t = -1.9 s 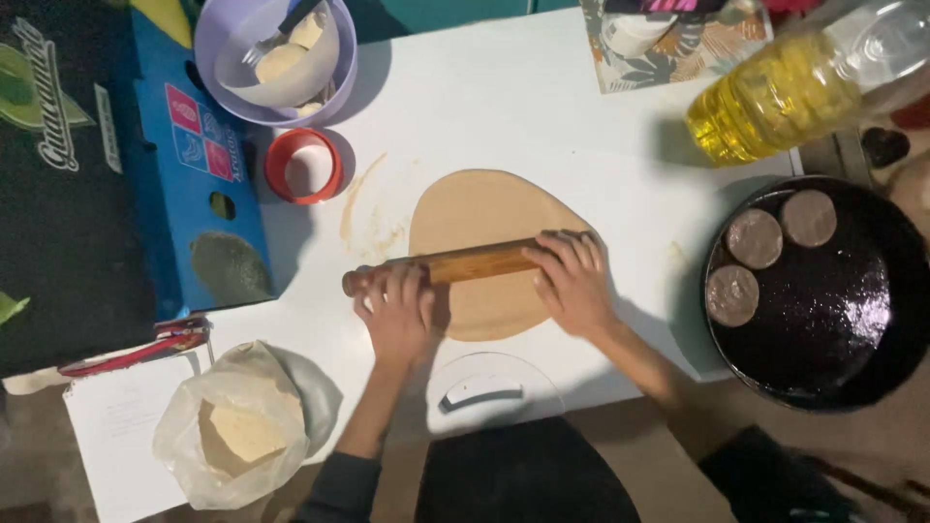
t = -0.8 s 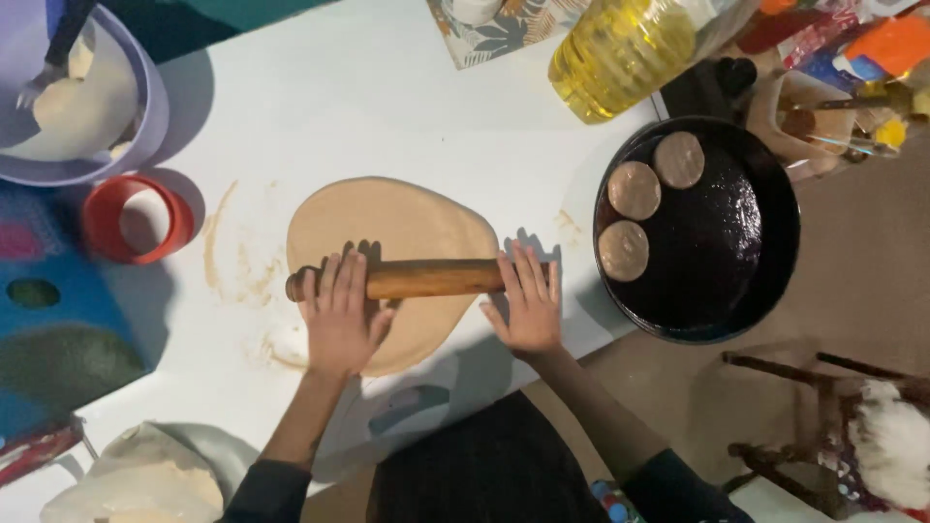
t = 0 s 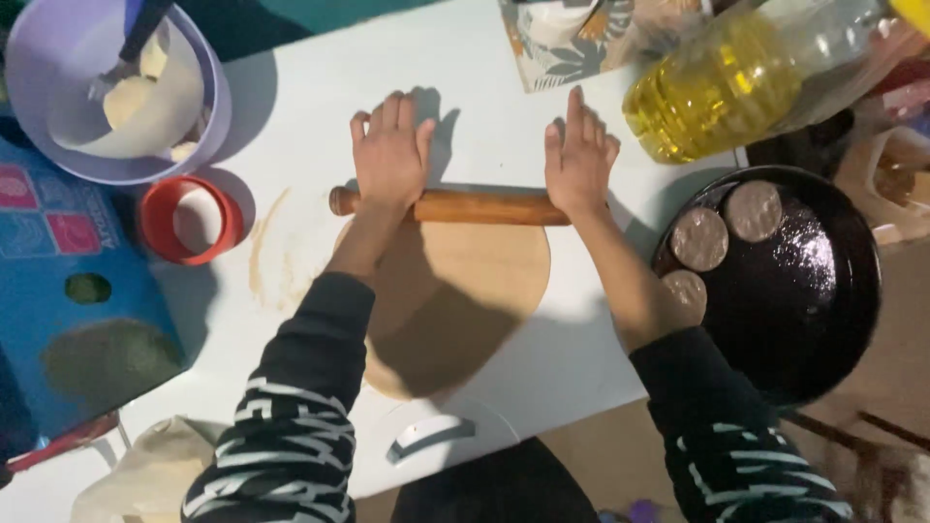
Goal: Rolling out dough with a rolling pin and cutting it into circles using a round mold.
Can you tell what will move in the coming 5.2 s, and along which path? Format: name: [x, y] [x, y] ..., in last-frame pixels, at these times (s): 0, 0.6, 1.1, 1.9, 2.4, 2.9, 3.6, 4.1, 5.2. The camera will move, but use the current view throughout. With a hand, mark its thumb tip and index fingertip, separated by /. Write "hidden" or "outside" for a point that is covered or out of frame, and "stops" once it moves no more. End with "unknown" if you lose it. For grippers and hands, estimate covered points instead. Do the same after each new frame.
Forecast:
wooden rolling pin: [468, 208] [477, 279] [473, 372] [442, 416] [386, 323] [381, 338] [384, 307] [369, 251] [410, 394]
left hand: [428, 145]/[414, 121] [428, 274]/[420, 244] [433, 390]/[412, 339] [392, 436]/[381, 398] [316, 311]/[269, 276] [312, 323]/[260, 288] [333, 304]/[296, 272] [310, 248]/[284, 227] [356, 441]/[336, 401]
right hand: [548, 156]/[573, 114] [552, 277]/[555, 242] [537, 384]/[543, 341] [506, 403]/[496, 371] [419, 264]/[424, 211] unknown

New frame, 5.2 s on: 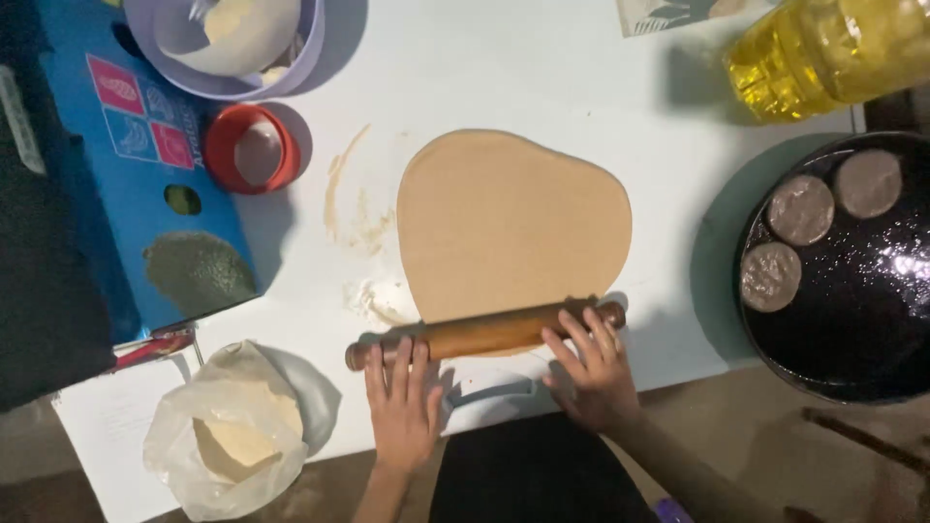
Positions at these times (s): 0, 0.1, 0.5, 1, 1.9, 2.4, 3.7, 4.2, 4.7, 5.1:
wooden rolling pin: [487, 334] [487, 341] [516, 300] [525, 222] [527, 168] [528, 286] [574, 288] [589, 304] [533, 239] [492, 190]
left hand: [433, 373]/[417, 333] [431, 377]/[419, 339] [451, 336]/[439, 294] [445, 186]/[434, 143] [478, 131]/[464, 85] [480, 250]/[469, 206] [540, 333]/[501, 304] [583, 349]/[529, 326] [501, 244]/[444, 223] [473, 208]/[421, 183]
right hand: [544, 364]/[547, 319] [550, 365]/[547, 329] [577, 339]/[593, 304] [585, 194]/[616, 142] [592, 146]/[621, 89] [596, 250]/[616, 202] [629, 254]/[616, 203] [649, 276]/[633, 224] [562, 167]/[556, 109] [535, 124]/[528, 60]

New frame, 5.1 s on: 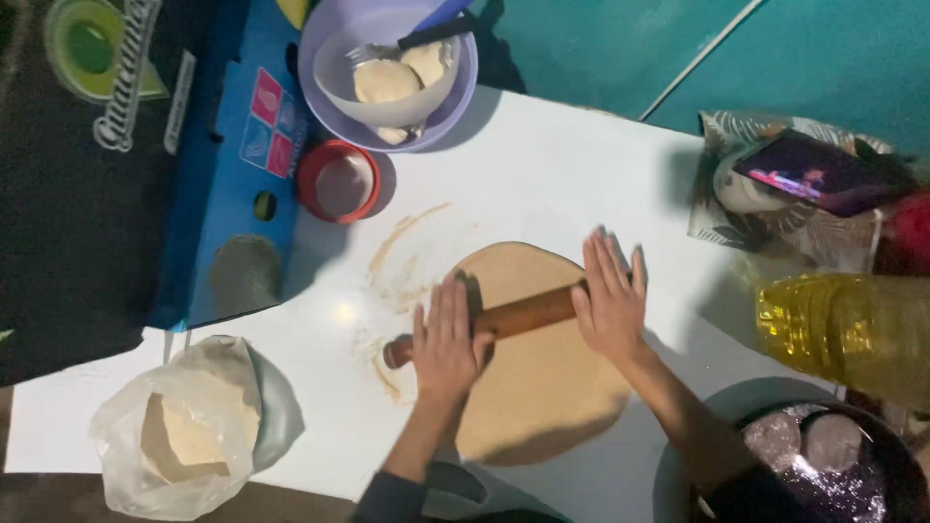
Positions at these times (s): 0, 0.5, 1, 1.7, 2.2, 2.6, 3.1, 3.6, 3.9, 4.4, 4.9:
wooden rolling pin: [511, 318] [491, 243] [538, 343] [590, 309] [586, 415] [566, 510] [537, 405] [496, 387] [448, 418] [425, 470] [360, 375]
left hand: [487, 323]/[454, 278] [438, 232]/[418, 210] [485, 347]/[480, 302] [547, 255]/[540, 212] [527, 376]/[517, 335] [501, 507]/[505, 460] [481, 365]/[506, 331] [467, 300]/[485, 258] [389, 354]/[400, 315] [386, 416]/[404, 376] [367, 425]/[338, 393]
right hand: [576, 281]/[597, 231] [549, 248]/[560, 201] [581, 365]/[599, 325] [648, 278]/[686, 244] [630, 396]/[649, 364] outside/[613, 492] [562, 452]/[589, 422] [507, 389]/[586, 364] [416, 477]/[483, 434] [451, 504]/[475, 477] outside/[570, 519]

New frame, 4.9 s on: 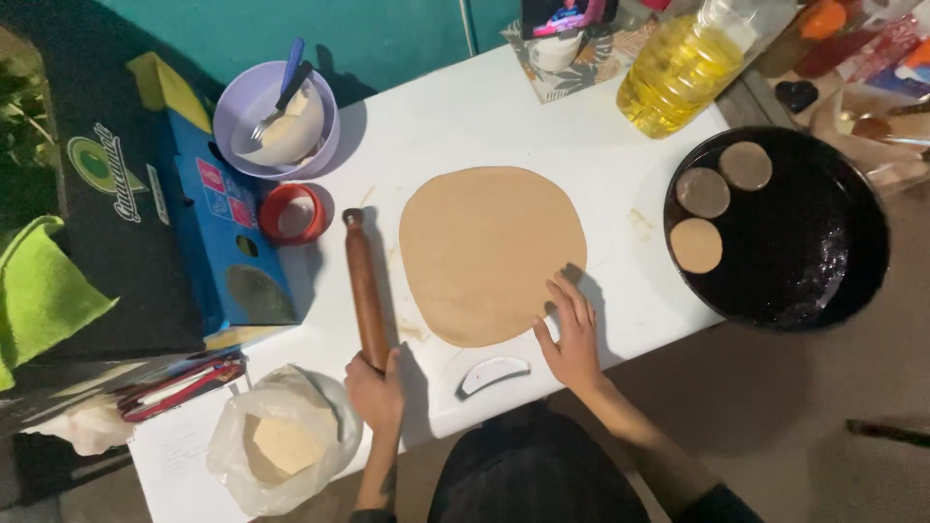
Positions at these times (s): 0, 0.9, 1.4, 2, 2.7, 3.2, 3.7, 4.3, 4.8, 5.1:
wooden rolling pin: [369, 308] [345, 291] [345, 291] [345, 291] [345, 291] [345, 291] [345, 291] [345, 291] [345, 291] [339, 299]
flat sheet of dough: [490, 253] [493, 250] [489, 246] [500, 279] [500, 242] [448, 215] [455, 222] [460, 206] [461, 217] [449, 204]
left hand: [403, 352]/[372, 349] [425, 202]/[400, 205] [432, 195]/[417, 194] [425, 286]/[427, 276] [403, 268]/[403, 252] [409, 229]/[364, 206] [442, 292]/[427, 302] [413, 284]/[420, 278] [432, 298]/[424, 301] [389, 324]/[342, 321]
right hand: [537, 318]/[553, 282] [516, 182]/[527, 174] [500, 189]/[508, 181] [573, 254]/[562, 243] [582, 190]/[565, 180] [486, 173]/[497, 130] [523, 224]/[535, 219] [531, 188]/[528, 188] [540, 227]/[544, 224] [540, 237]/[552, 208]

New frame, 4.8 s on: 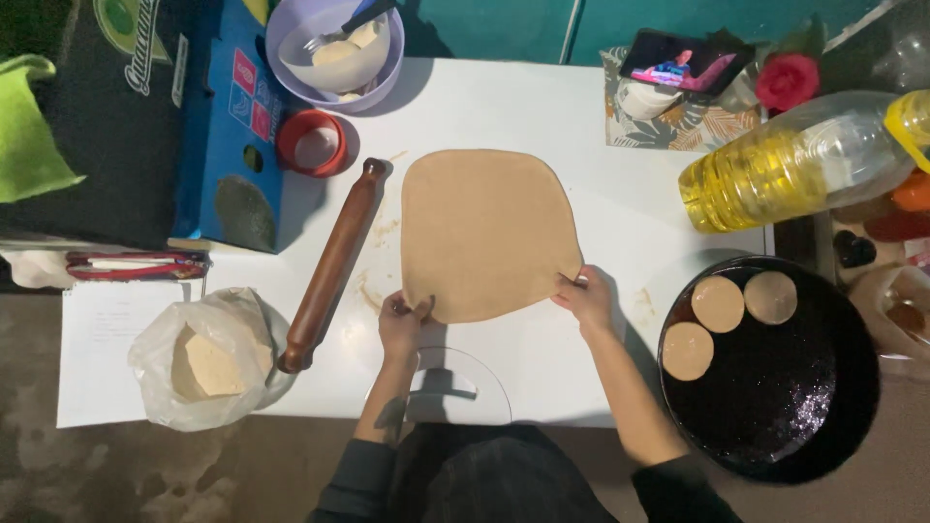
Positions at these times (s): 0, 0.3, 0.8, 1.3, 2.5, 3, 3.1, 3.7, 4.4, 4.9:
wooden rolling pin: [334, 264] [329, 268] [458, 268] [466, 220] [461, 290] [464, 285] [469, 262] [461, 209] [463, 191] [460, 279]
left hand: [423, 298]/[414, 296] [370, 312]/[324, 291] [406, 306]/[391, 274] [422, 189]/[408, 156] [415, 259]/[394, 221] [416, 284]/[391, 243] [413, 272]/[387, 233] [403, 180]/[394, 159] [415, 207]/[403, 176] [407, 301]/[401, 270]
right hand: [559, 274]/[564, 273] [557, 290]/[581, 266] [509, 287]/[523, 240] [512, 202]/[535, 162] [500, 255]/[522, 213] [500, 293]/[527, 241] [508, 275]/[539, 225] [511, 174]/[533, 133] [511, 206]/[526, 164] [508, 309]/[521, 268]

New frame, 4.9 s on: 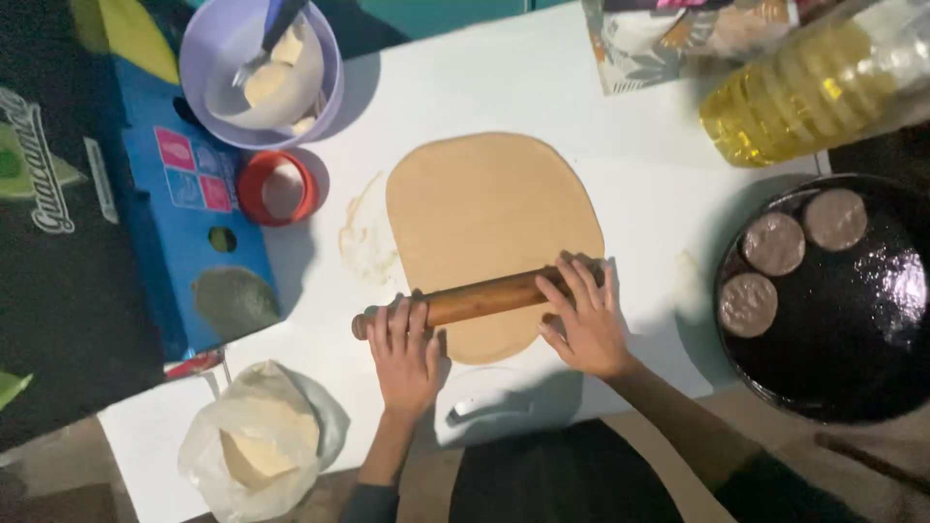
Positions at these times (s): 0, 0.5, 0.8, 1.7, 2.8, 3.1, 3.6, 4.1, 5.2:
wooden rolling pin: [481, 299] [497, 311] [517, 199] [545, 243] [496, 318] [495, 329] [501, 349] [483, 275] [463, 196]
left hand: [431, 331]/[416, 300] [455, 337]/[444, 297] [478, 207]/[459, 170] [487, 240]/[468, 210] [439, 312]/[410, 278] [447, 337]/[416, 305] [457, 336]/[419, 301] [433, 287]/[397, 254] [395, 186]/[373, 170]
right hand: [539, 314]/[543, 268] [566, 315]/[560, 283] [579, 195]/[583, 155] [601, 197]/[602, 160] [540, 283]/[538, 238] [545, 312]/[549, 260] [537, 304]/[545, 253] [529, 266]/[542, 212] [501, 156]/[507, 103]

